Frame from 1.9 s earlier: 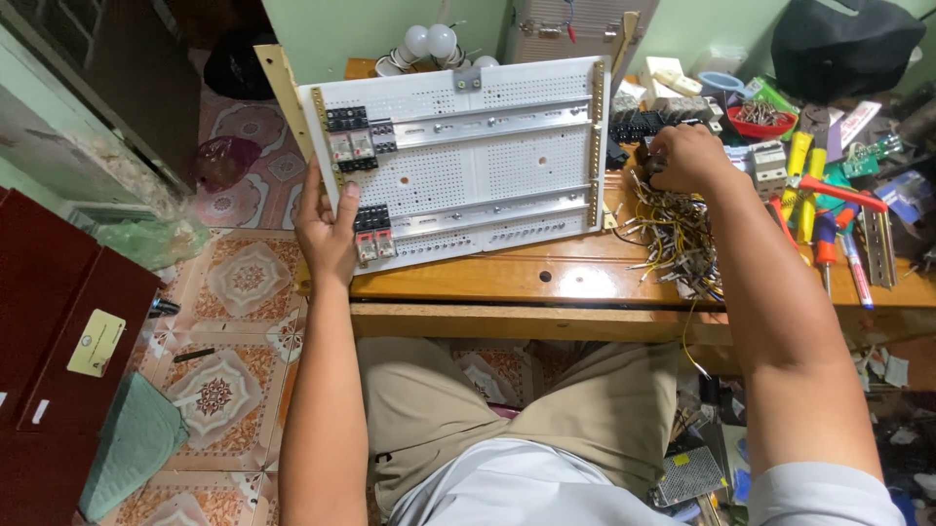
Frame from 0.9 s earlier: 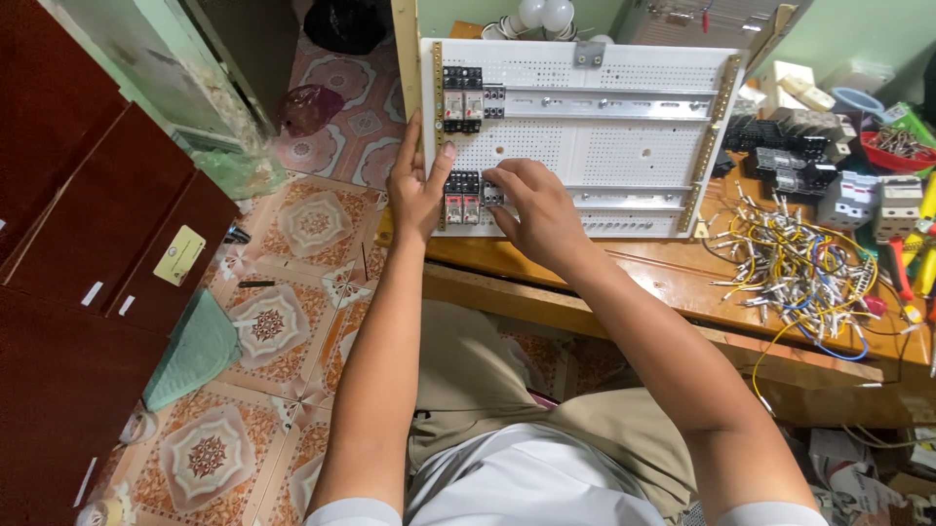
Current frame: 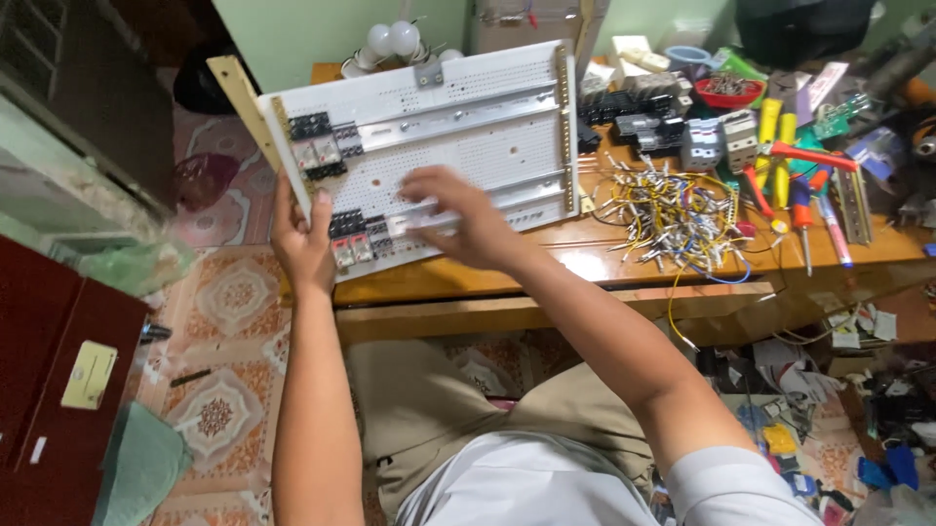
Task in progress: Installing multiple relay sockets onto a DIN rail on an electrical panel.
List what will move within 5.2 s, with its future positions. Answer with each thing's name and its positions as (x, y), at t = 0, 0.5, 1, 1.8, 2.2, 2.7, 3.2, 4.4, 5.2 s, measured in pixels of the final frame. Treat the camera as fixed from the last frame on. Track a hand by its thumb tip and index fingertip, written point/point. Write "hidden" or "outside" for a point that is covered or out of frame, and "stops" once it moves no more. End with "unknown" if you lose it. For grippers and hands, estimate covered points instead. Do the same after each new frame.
small black terminal block: hidden (629, 134) (638, 81) (369, 130) stops
small black terminal block: hidden hidden hidden hidden hidden (614, 136) (642, 145) (422, 223) (396, 231)
right hand: (406, 230)/(397, 197) (633, 152)/(630, 118) (635, 99)/(652, 71) (379, 149)/(363, 110) (374, 143)/(368, 114) (436, 112)/(414, 72) (657, 157)/(657, 131) (433, 239)/(406, 202) (392, 245)/(392, 219)

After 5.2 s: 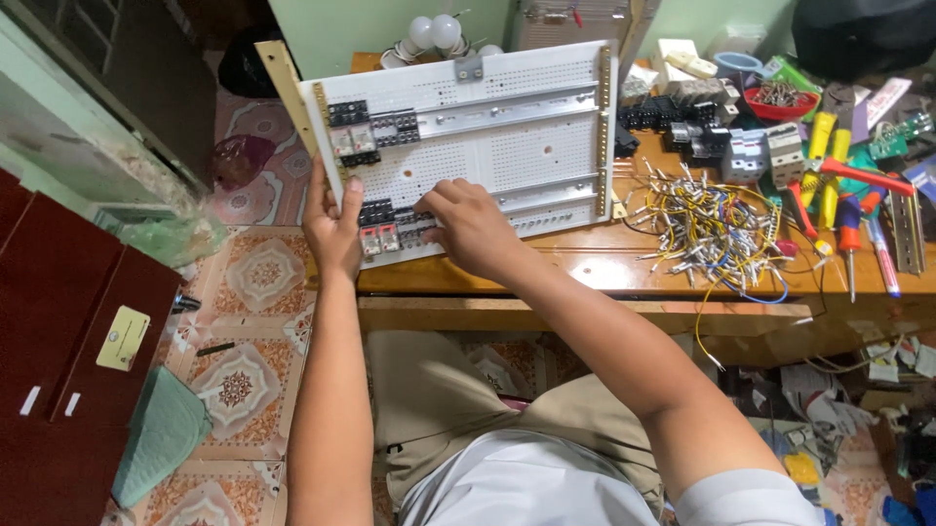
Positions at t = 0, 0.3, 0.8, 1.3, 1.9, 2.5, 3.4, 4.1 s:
black relay socket: hidden hidden hidden hidden hidden (653, 99) (654, 62) (425, 115)
left hand: (362, 182)/(324, 147) (358, 178)/(318, 151) (363, 181)/(339, 151) (357, 181)/(317, 165) (358, 182)/(320, 164) (364, 183)/(340, 151) (358, 182)/(322, 150) (352, 181)/(314, 151)
right hand: (421, 237)/(422, 212) (429, 245)/(418, 206) (697, 55)/(708, 42) (663, 113)/(654, 78) (685, 104)/(668, 79) (662, 116)/(657, 57) (645, 88)/(676, 25) (441, 146)/(415, 81)

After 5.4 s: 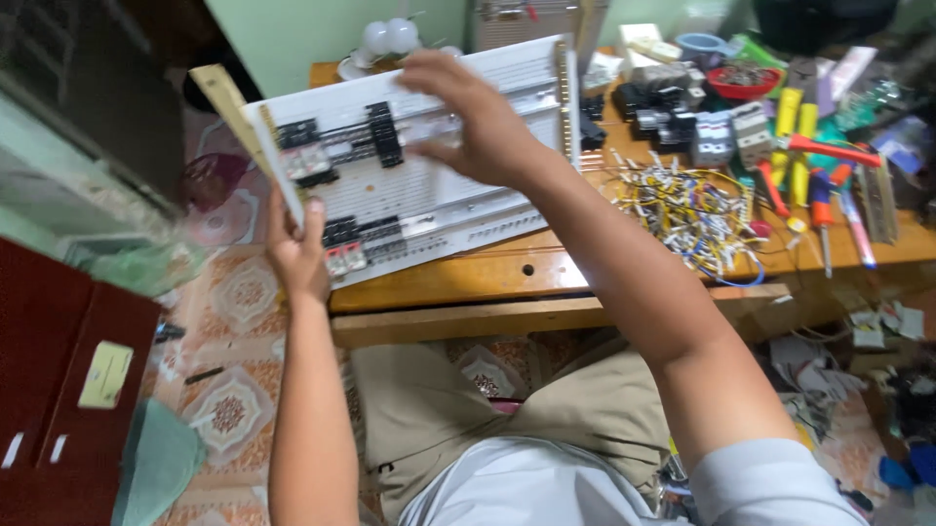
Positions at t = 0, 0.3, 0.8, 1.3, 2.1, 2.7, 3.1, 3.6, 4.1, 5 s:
black relay socket: hidden hidden (627, 111) (639, 73) (409, 228) (411, 224) (412, 229) stops
small black terminal block: hidden hidden hidden hidden hidden hidden hidden (662, 139) (649, 129) (405, 129)
left hand: (318, 206)/(281, 176) (321, 206)/(282, 176) (325, 204)/(290, 169) (391, 238)/(362, 205) (394, 234)/(394, 200) (413, 256)/(398, 210) (407, 256)/(399, 220) (405, 257)/(395, 211) (425, 261)/(404, 205) (391, 172)/(375, 93)
right hand: (421, 142)/(406, 79) (643, 74)/(641, 57) (645, 125)/(625, 95) (631, 89)/(665, 38) (411, 249)/(403, 202) (420, 243)/(411, 190) (423, 247)/(419, 207) (428, 246)/(425, 204) (645, 131)/(634, 120) (415, 145)/(396, 101)

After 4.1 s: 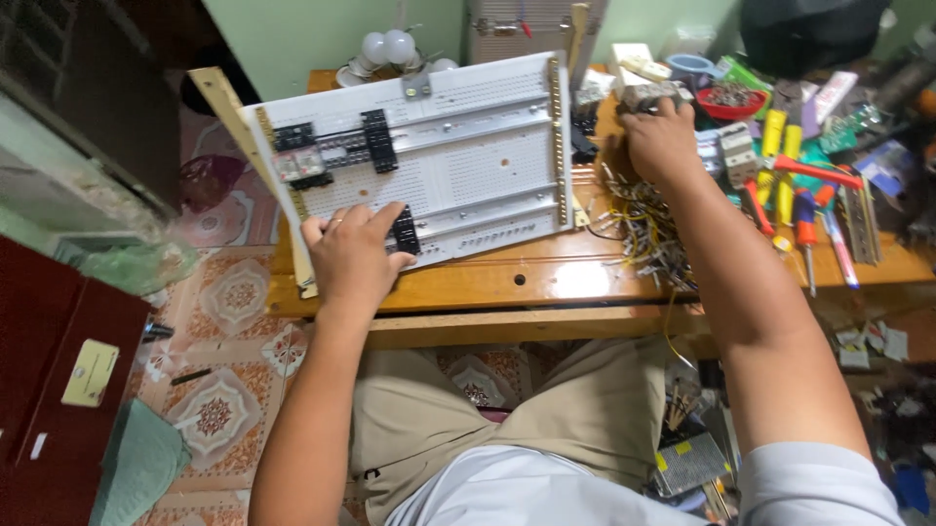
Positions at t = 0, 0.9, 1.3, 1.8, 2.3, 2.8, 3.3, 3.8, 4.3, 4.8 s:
small black terminal block: (638, 129) (396, 121) (393, 122) (398, 129) stops
small black terminal block: hidden hidden hidden (660, 135) (647, 139) (644, 115) (423, 212) (419, 218) stops
left hand: (416, 254)/(395, 198) (383, 165)/(367, 87) (382, 160)/(365, 96) (378, 146)/(368, 108) (394, 143)/(368, 107) (410, 179)/(405, 162) (415, 247)/(400, 197) stops
right hand: (634, 131)/(623, 120) (406, 138)/(387, 94) (407, 138)/(389, 107) (416, 147)/(396, 106) (661, 148)/(641, 123) (652, 145)/(659, 108) (432, 224)/(417, 193) (424, 229)/(419, 213) (437, 233)/(431, 211) (418, 159)/(408, 114)

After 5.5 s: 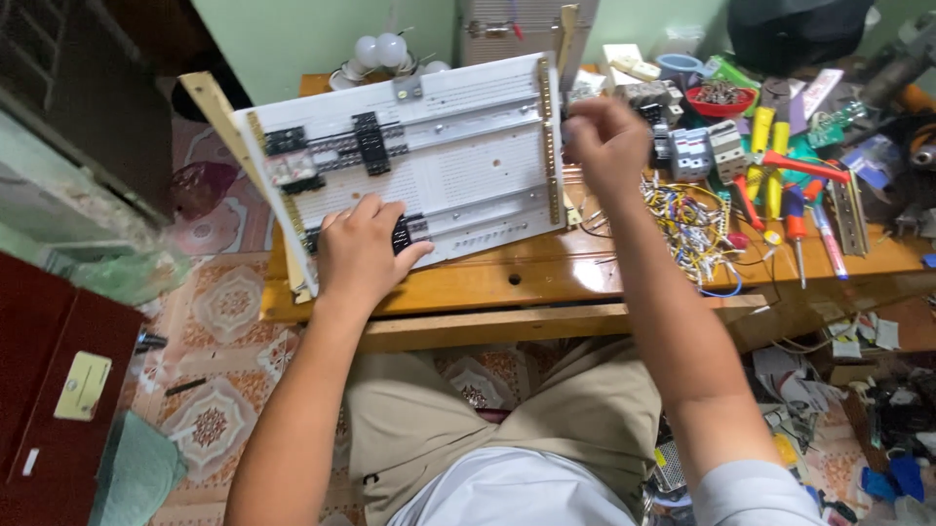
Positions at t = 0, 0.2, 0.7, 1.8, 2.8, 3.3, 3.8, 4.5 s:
black socket with clear relay: hidden (580, 95) (575, 107) (415, 125) (420, 139) (414, 132) stops
black socket with clear relay: hidden hidden hidden hidden hidden (572, 102) (619, 76) (436, 215)
left hand: (424, 252)/(401, 211) (422, 246)/(397, 210) (423, 244)/(400, 207) (404, 165)/(388, 104) (396, 169)/(392, 108) (412, 164)/(395, 103) (415, 164)/(398, 104) (408, 196)/(396, 97)
right hand: (574, 122)/(572, 105) (646, 91)/(653, 75) (595, 119)/(589, 108) (420, 134)/(411, 103) (421, 161)/(409, 109) (582, 110)/(569, 85) (619, 86)/(632, 57) (447, 231)/(432, 204)

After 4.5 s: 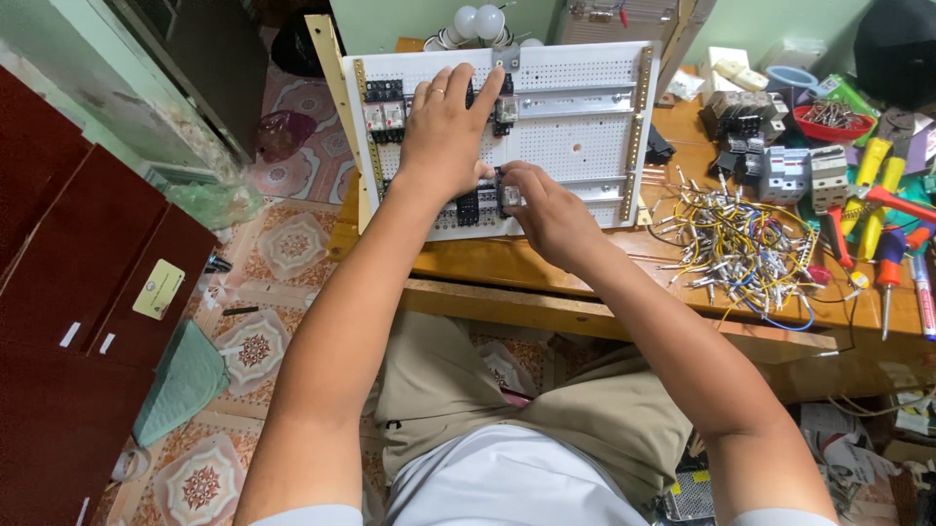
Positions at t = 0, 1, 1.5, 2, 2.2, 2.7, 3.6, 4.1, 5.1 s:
small black terminal block: (722, 164) (722, 164) (722, 164) (722, 164) (722, 164) (730, 163) (694, 111) (729, 155) (706, 178)
left hand: (484, 171)/(495, 68) (482, 194)/(497, 66) (484, 192)/(495, 69) (489, 202)/(501, 69) (493, 200)/(507, 73) (491, 205)/(508, 72) stops
right hand: (517, 211)/(510, 181) (520, 216)/(508, 177) (508, 217)/(507, 176) (506, 223)/(506, 176) (564, 199)/(559, 164) (737, 173)/(736, 143) (681, 130)/(702, 91) (717, 173)/(722, 141) (751, 170)/(745, 153)

